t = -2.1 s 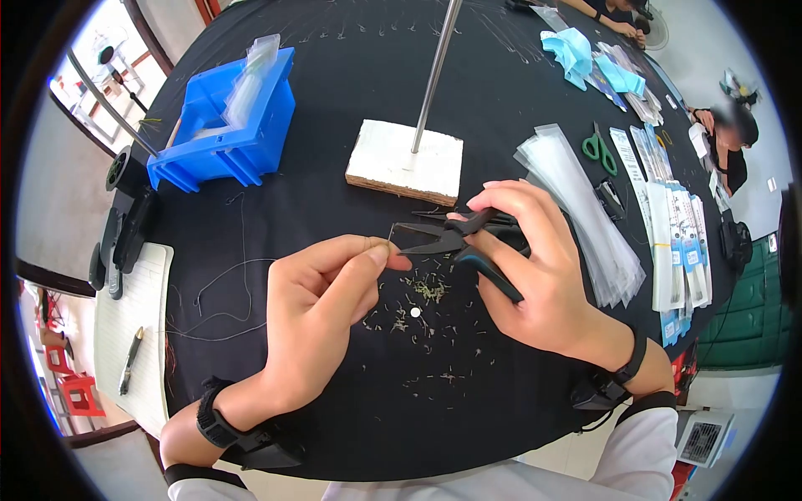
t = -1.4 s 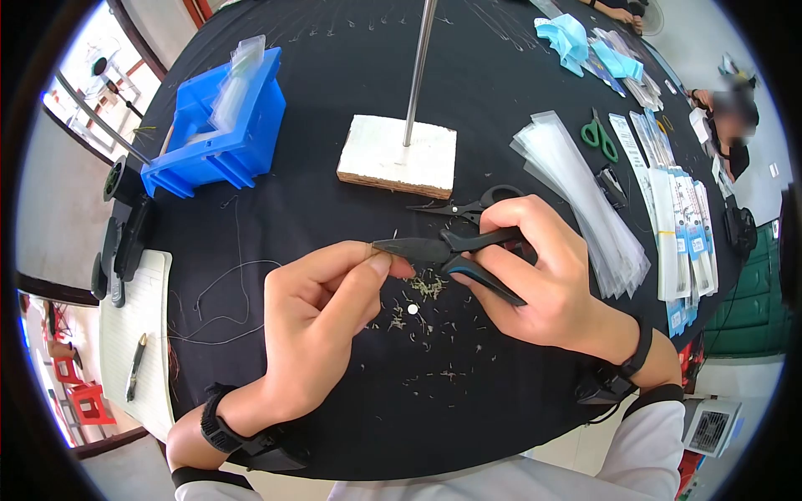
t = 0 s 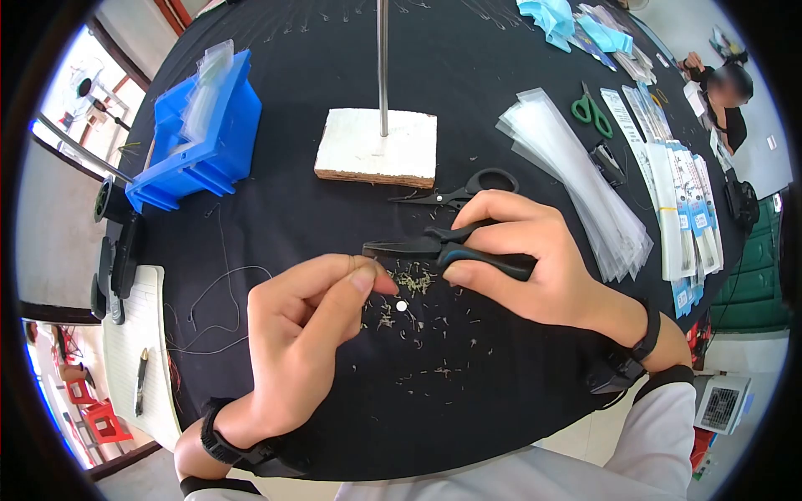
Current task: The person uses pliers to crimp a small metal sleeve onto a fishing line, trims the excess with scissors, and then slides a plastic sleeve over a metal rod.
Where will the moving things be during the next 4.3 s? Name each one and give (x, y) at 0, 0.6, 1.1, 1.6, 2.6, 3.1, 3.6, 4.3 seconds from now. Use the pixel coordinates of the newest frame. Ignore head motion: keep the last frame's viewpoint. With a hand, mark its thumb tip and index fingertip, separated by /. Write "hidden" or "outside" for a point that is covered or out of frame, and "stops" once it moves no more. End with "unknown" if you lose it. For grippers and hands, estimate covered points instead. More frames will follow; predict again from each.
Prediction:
black pliers with blue-trimmed handles: (446, 248) (430, 261) (426, 277) (462, 230) (436, 299) (436, 297) stops
fishing hook with line and small metal sleeve: (375, 259) (425, 303) (420, 303) (352, 244) (375, 267) (378, 270) (377, 272) (384, 268)
left hand: (362, 275)/(387, 285) (407, 312)/(421, 322) (406, 303)/(415, 307) (334, 260)/(346, 257) (358, 282)/(358, 283) (357, 282)/(362, 283) (360, 284)/(369, 285) (367, 282)/(373, 281)
right hand: (451, 280)/(463, 261) (447, 308)/(442, 287) (451, 299)/(453, 278) (454, 280)/(444, 261) (436, 334)/(440, 319) (439, 338)/(445, 330) (435, 331)/(440, 316) (436, 335)/(444, 328)

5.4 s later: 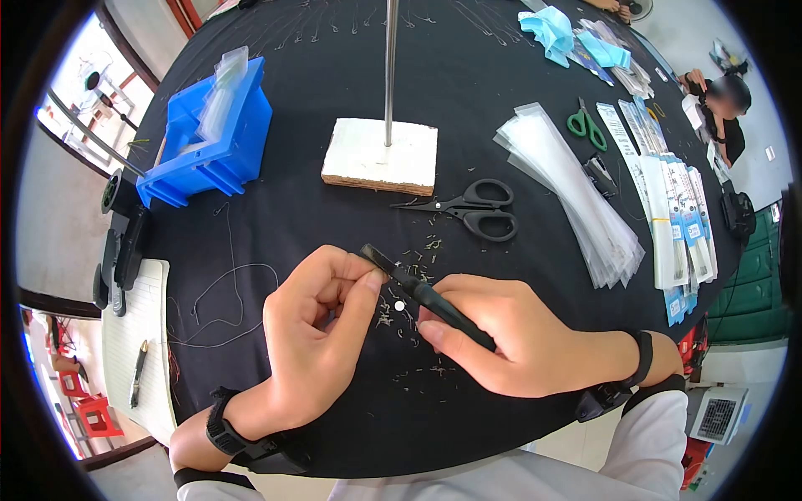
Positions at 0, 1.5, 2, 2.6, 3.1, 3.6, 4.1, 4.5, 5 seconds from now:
black pliers with blue-trimmed handles: (426, 294) (422, 291) (427, 279) (429, 285) (434, 292) (436, 292) (434, 287) (439, 271) (434, 260)
fishing hook with line and small metal sleeve: (381, 269) (382, 272) (377, 261) (373, 264) (364, 255) (367, 258) (362, 252) (350, 244) (368, 256)
left hand: (368, 279)/(373, 283) (366, 282)/(367, 283) (360, 266)/(374, 279) (357, 275)/(355, 275) (350, 279)/(353, 271) (351, 280)/(358, 274) (349, 271)/(354, 267) (337, 260)/(340, 260) (350, 264)/(369, 265)
right hand: (429, 334)/(441, 327) (432, 326)/(441, 325) (435, 313)/(439, 309) (439, 315)/(422, 306) (442, 327)/(444, 334) (444, 320)/(454, 328) (442, 320)/(450, 322) (440, 311)/(446, 289) (437, 297)/(453, 270)

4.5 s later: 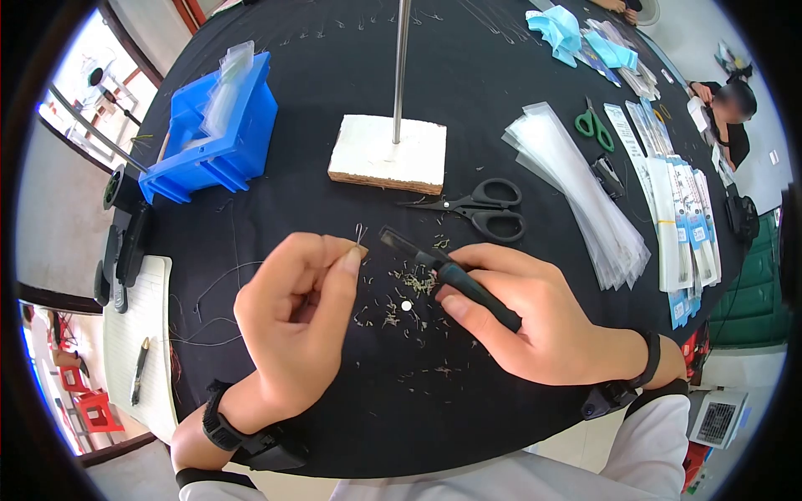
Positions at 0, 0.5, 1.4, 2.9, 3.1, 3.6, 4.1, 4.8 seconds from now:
black pliers with blue-trimmed handles: (449, 272) (443, 260) (445, 263) (470, 240) (457, 282) (457, 322) (448, 320) (476, 278)
fishing hook with line and small metal sleeve: (358, 243) (377, 256) (381, 258) (421, 301) (433, 319) hidden hidden (368, 267)
left hand: (345, 259)/(348, 260) (359, 264)/(378, 264) (365, 265)/(382, 269) (396, 301)/(407, 304) (407, 322)/(416, 320) (412, 331)/(419, 319) (417, 325)/(413, 326) (352, 286)/(353, 284)
right hand: (449, 312)/(455, 290) (446, 298)/(463, 271) (448, 296)/(469, 272) (463, 294)/(463, 278) (457, 346)/(457, 318) (472, 335)/(475, 315) (469, 342)/(466, 323) (468, 320)/(444, 308)

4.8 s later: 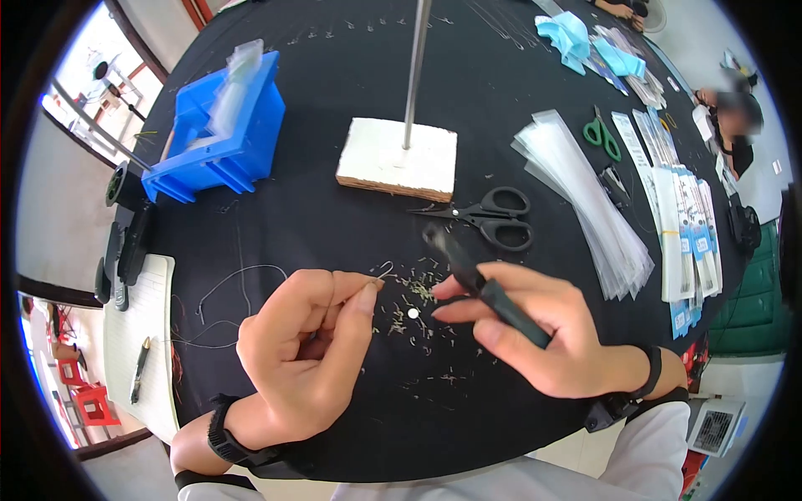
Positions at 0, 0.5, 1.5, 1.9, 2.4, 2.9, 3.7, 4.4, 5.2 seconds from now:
black pliers with blue-trimmed handles: (486, 289) (459, 336) (456, 325) (461, 325) (454, 323) (458, 310) stops
fishing hook with line and small metal sleeve: (378, 277) (387, 289) (391, 286) (396, 294) (393, 290) (391, 285) (399, 291) (388, 280) (392, 276)
left hand: (362, 296)/(363, 294) (364, 305)/(364, 302) (375, 303)/(376, 304) (380, 308)/(383, 310) (380, 300)/(383, 305) (375, 296)/(375, 304) (380, 298)/(384, 305) (369, 299)/(371, 295) (374, 300)/(379, 290)
right hand: (477, 331)/(453, 318) (449, 379)/(436, 362) (454, 364)/(457, 356) (459, 360)/(475, 361) (458, 351)/(475, 338) (464, 344)/(470, 343) (461, 343)/(478, 342) (465, 347)/(462, 350) (463, 354)/(473, 343)

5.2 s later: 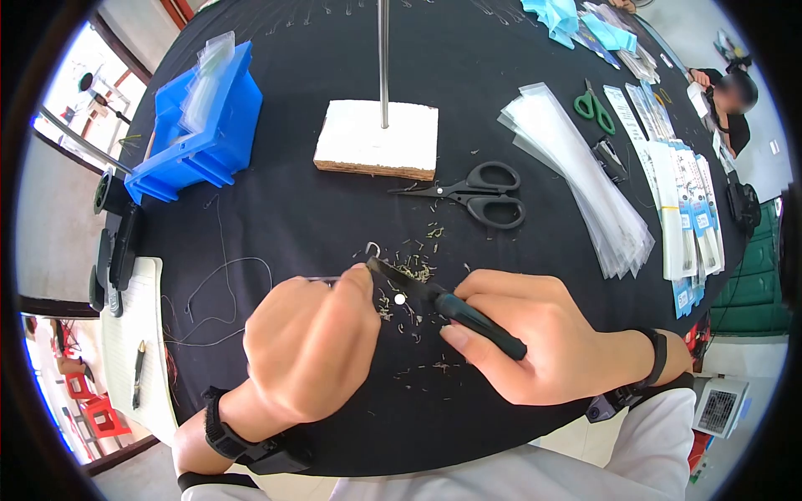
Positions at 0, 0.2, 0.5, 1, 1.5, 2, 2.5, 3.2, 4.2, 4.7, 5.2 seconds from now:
black pliers with blue-trimmed handles: (445, 302) (447, 275) (445, 265) (450, 282) (460, 272) (455, 266) (445, 267) (432, 274) stops
fishing hook with line and small metal sleeve: (368, 261) (350, 253) (358, 257) (372, 270) (380, 269) (378, 268) (422, 311) (442, 358) (445, 341) (444, 344) (419, 317)
left hand: (352, 287)/(354, 276) (335, 272)/(338, 269) (339, 270)/(350, 269) (355, 281)/(366, 279) (356, 281)/(369, 284) (356, 279)/(369, 279) (391, 312)/(404, 322) (413, 355)/(421, 348) (417, 340)/(421, 338) (425, 347)/(431, 339) (394, 323)/(397, 317)
right hand: (451, 342)/(462, 330) (455, 317)/(463, 293) (448, 308)/(466, 272) (451, 316)/(478, 297) (461, 301)/(489, 285) (464, 286)/(484, 283) (466, 294)/(479, 276) (454, 364)/(476, 352) (463, 347)/(476, 342) (458, 341)/(466, 338) (516, 216)/(508, 189)

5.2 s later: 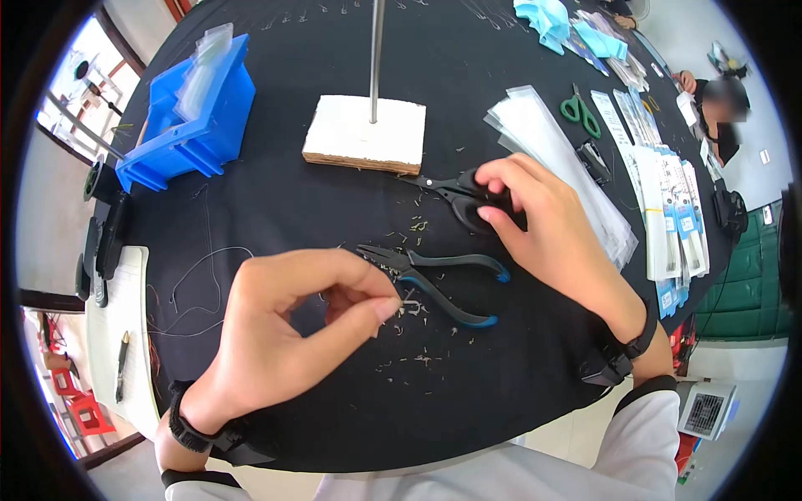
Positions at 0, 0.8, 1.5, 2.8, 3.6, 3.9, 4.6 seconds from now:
black scissors: (460, 193) (459, 306) (444, 304) (467, 202) stops
fishing hook with line and small metal sleeve: (402, 303) (370, 279) (369, 265) (430, 333) (427, 335) (425, 331) (421, 324)
left hand: (377, 308)/(380, 303) (346, 280)/(346, 274) (342, 266)/(342, 271) (398, 345)/(407, 337) (407, 338)/(410, 332) (405, 337)/(409, 331) (402, 333)/(403, 324)
right hand: (499, 211)/(492, 184) (478, 361)/(464, 320) (464, 342)/(467, 322) (453, 315)/(456, 308) (447, 332)/(450, 328) (446, 334)/(447, 331) (448, 313)/(447, 315)

